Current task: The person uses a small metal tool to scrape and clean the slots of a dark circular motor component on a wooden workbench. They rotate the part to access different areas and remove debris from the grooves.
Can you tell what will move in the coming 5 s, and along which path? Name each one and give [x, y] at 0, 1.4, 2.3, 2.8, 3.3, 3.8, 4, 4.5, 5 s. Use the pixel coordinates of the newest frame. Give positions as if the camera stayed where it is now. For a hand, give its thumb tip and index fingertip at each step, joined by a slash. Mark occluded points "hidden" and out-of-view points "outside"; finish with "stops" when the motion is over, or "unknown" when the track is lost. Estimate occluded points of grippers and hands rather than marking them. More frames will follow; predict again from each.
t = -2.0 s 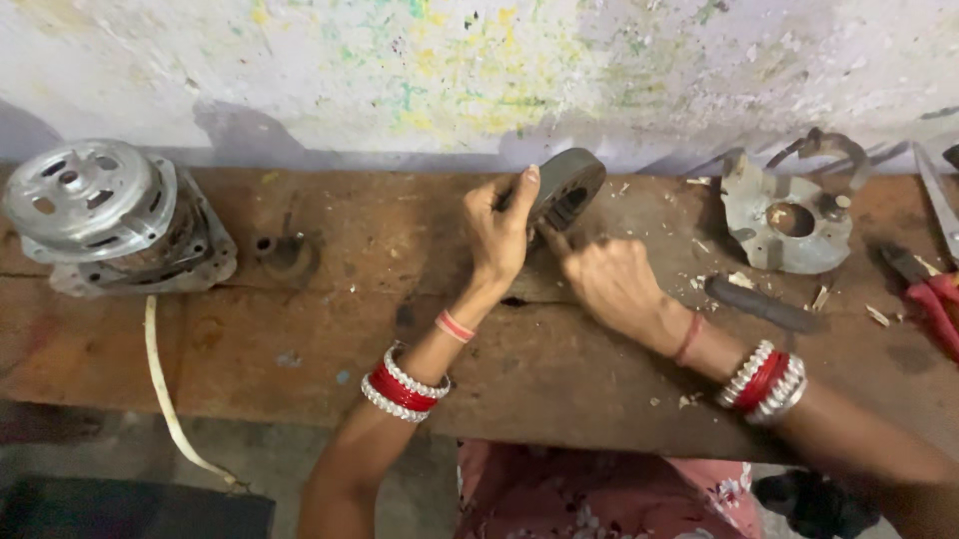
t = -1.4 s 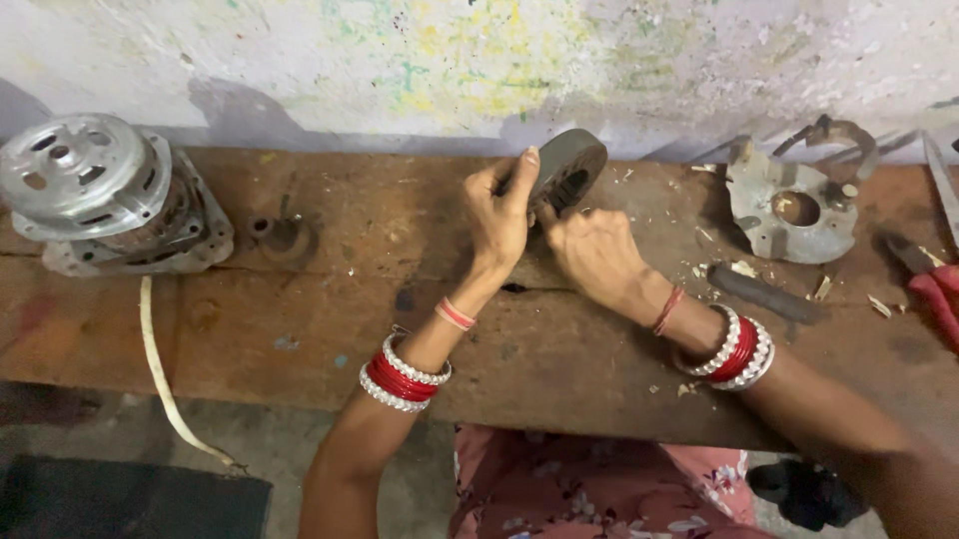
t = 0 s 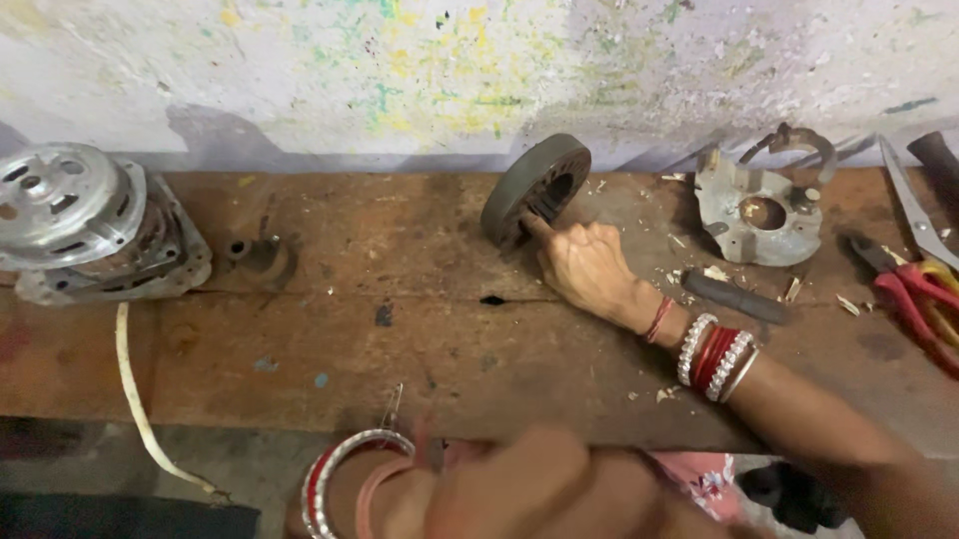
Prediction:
dark slotted motor stator ring: [536, 190] [536, 190] [544, 172] stops
small thin metal scraping tool: [524, 219] [517, 209] [532, 240] [532, 225] [532, 226] [532, 228] [532, 226] [523, 223] [529, 208]
left hand: [664, 473]/[632, 467] [488, 245]/[493, 222] [544, 168]/[524, 188] [540, 174]/[520, 191] [539, 173]/[519, 195] [537, 175]/[515, 198] [536, 175]/[515, 196] [525, 169]/[511, 196] [522, 169]/[506, 199]
right hand: [544, 250]/[529, 209] [553, 251]/[526, 196] [541, 254]/[520, 218] [563, 257]/[529, 208] [542, 245]/[546, 236] [549, 266]/[525, 220] [555, 268]/[532, 222] [546, 267]/[524, 221] [553, 238]/[529, 192]

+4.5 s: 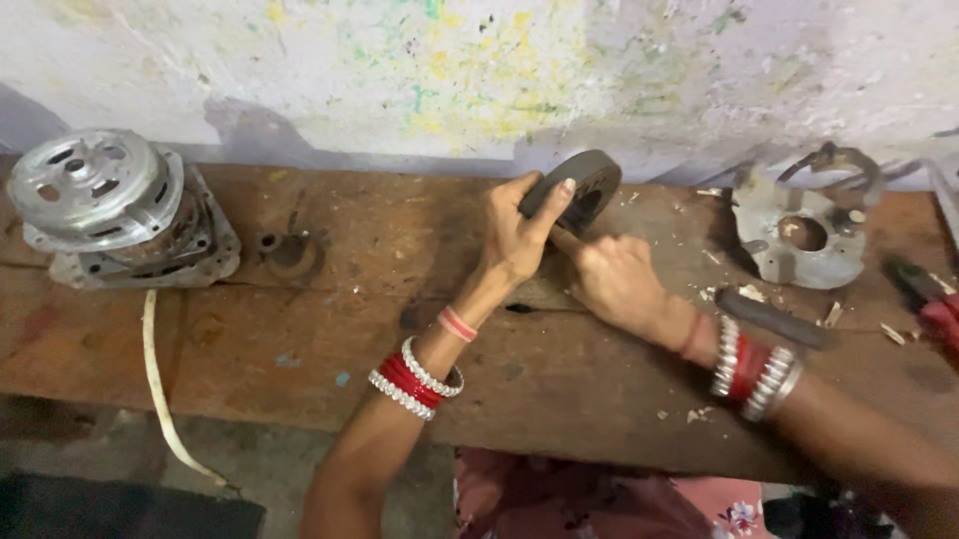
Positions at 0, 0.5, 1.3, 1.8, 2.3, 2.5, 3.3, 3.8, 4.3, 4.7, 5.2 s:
right hand: [579, 283]/[559, 235] [587, 254]/[566, 206] [576, 265]/[566, 232] [576, 263]/[562, 220] [589, 265]/[563, 216] [597, 281]/[571, 224] [601, 281]/[573, 228] [598, 281]/[572, 226] [582, 254]/[584, 244] [601, 263]/[575, 214] [591, 249]/[590, 250]

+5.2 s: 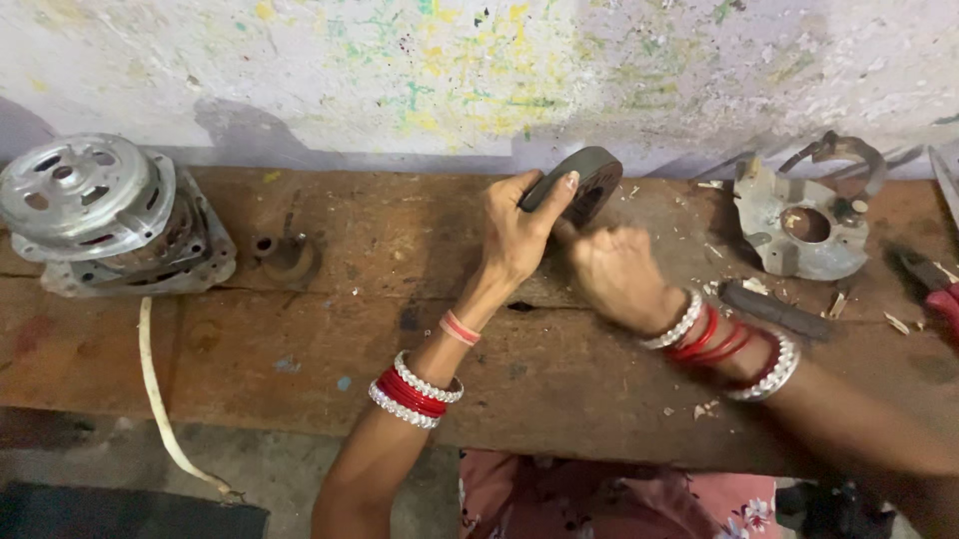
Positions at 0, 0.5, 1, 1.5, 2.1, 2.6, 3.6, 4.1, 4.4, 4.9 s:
small thin metal scraping tool: [560, 226] [554, 235] [560, 251] [557, 235] [564, 220] [563, 222] [555, 243] [557, 237] stops
right hand: [590, 245]/[588, 246] [566, 268]/[551, 230] [574, 282]/[548, 232] [588, 286]/[558, 225] [608, 267]/[581, 212] [596, 262]/[569, 205] [570, 273]/[553, 244] [599, 289]/[564, 224] [576, 267]/[560, 221] [572, 273]/[556, 221]

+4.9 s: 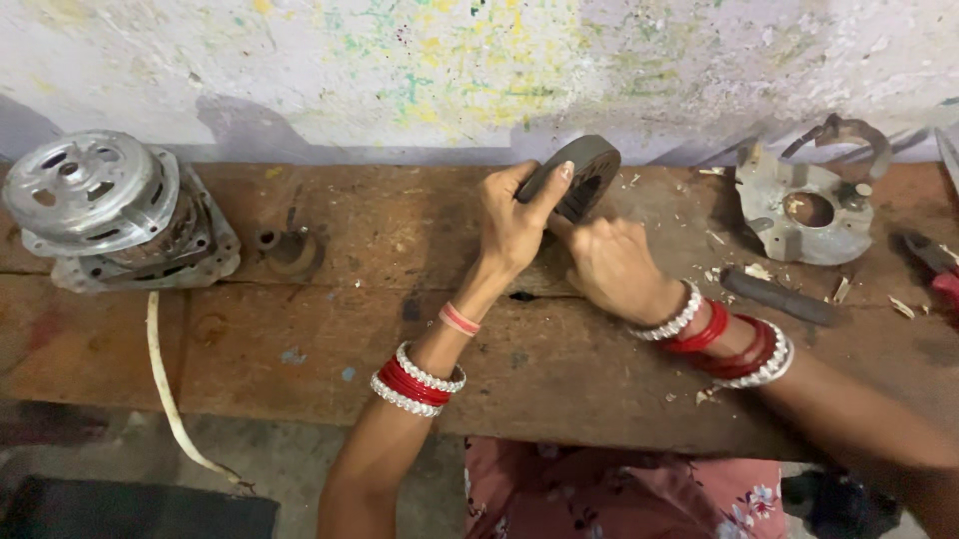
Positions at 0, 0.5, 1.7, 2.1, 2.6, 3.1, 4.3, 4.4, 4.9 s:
small thin metal scraping tool: [556, 223] [553, 223] [608, 219] [611, 226] [601, 231] [567, 233] [570, 233] [566, 226] [565, 220]
left hand: [567, 165]/[553, 196] [564, 168]/[557, 196] [540, 173]/[538, 185] [555, 175]/[553, 190] [563, 169]/[551, 172] [566, 169]/[552, 182] [570, 169]/[551, 185] [570, 170]/[551, 187] [569, 167]/[559, 183]
right hand: [571, 264]/[553, 212] [577, 268]/[552, 221] [623, 252]/[596, 195] [618, 253]/[601, 205] [608, 256]/[587, 204] [580, 244]/[559, 219] [589, 252]/[569, 239] [580, 251]/[559, 229] [575, 251]/[574, 243]

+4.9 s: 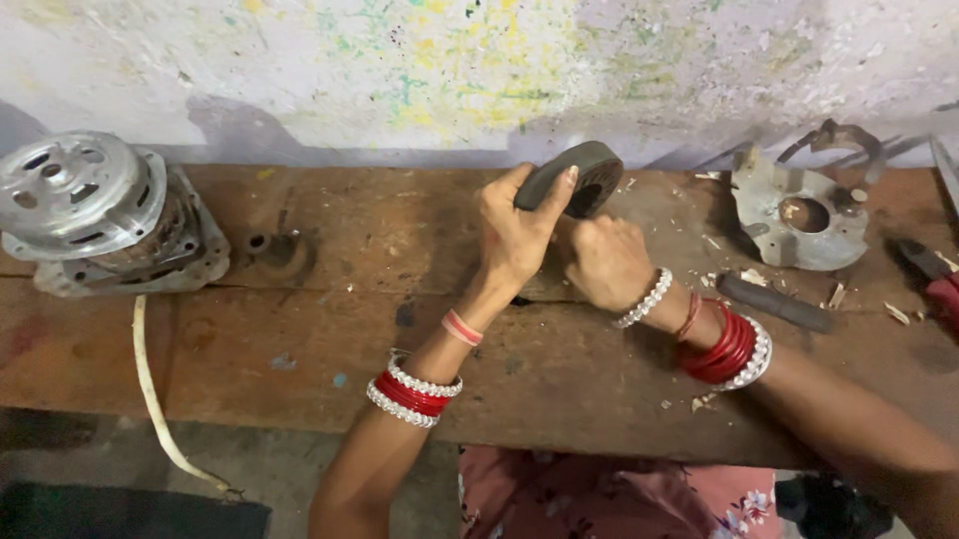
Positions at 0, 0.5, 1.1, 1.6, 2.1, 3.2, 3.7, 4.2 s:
small thin metal scraping tool: [563, 228] [564, 242] [566, 243] [592, 222] [587, 227] [599, 226] [588, 239] [594, 236]
left hand: [569, 175]/[558, 190] [571, 177]/[554, 198] [566, 178]/[556, 199] [567, 178]/[555, 205] [566, 174]/[557, 199] [558, 182]/[555, 212] stops
right hand: [574, 259]/[573, 250] [567, 259]/[555, 245] [574, 254]/[561, 228] [595, 234]/[580, 201] [587, 232]/[574, 211] [599, 239]/[591, 202] [592, 257]/[577, 219] [594, 251]/[583, 219]

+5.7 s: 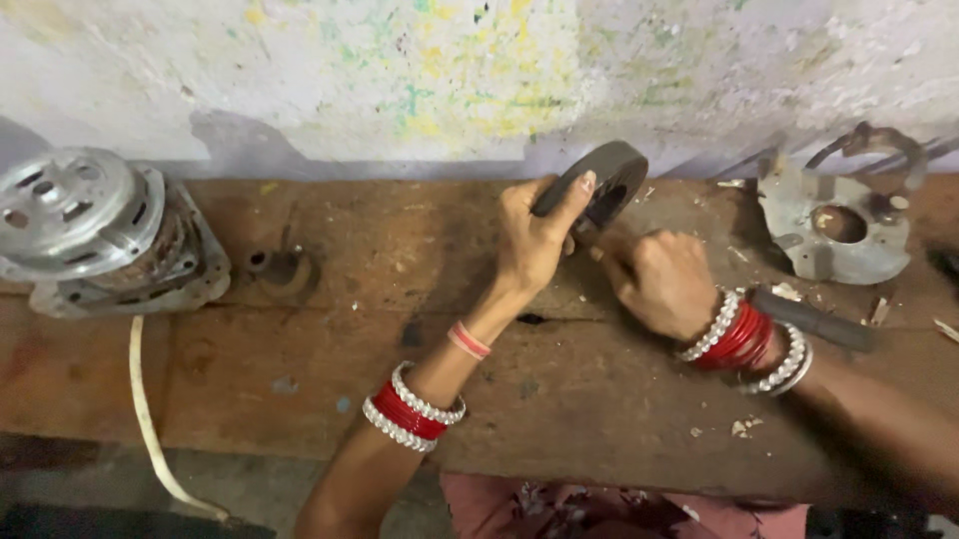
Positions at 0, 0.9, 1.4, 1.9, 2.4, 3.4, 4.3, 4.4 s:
small thin metal scraping tool: [593, 244] [586, 236] [585, 244] [597, 237] [612, 244] [618, 284] [608, 262] [612, 262]
right hand: [604, 253]/[597, 246] [609, 254]/[584, 237] [609, 266]/[583, 237] [613, 254]/[595, 226] [612, 255]/[602, 226] [606, 277]/[624, 282] [599, 260]/[605, 261] [598, 259]/[609, 261]

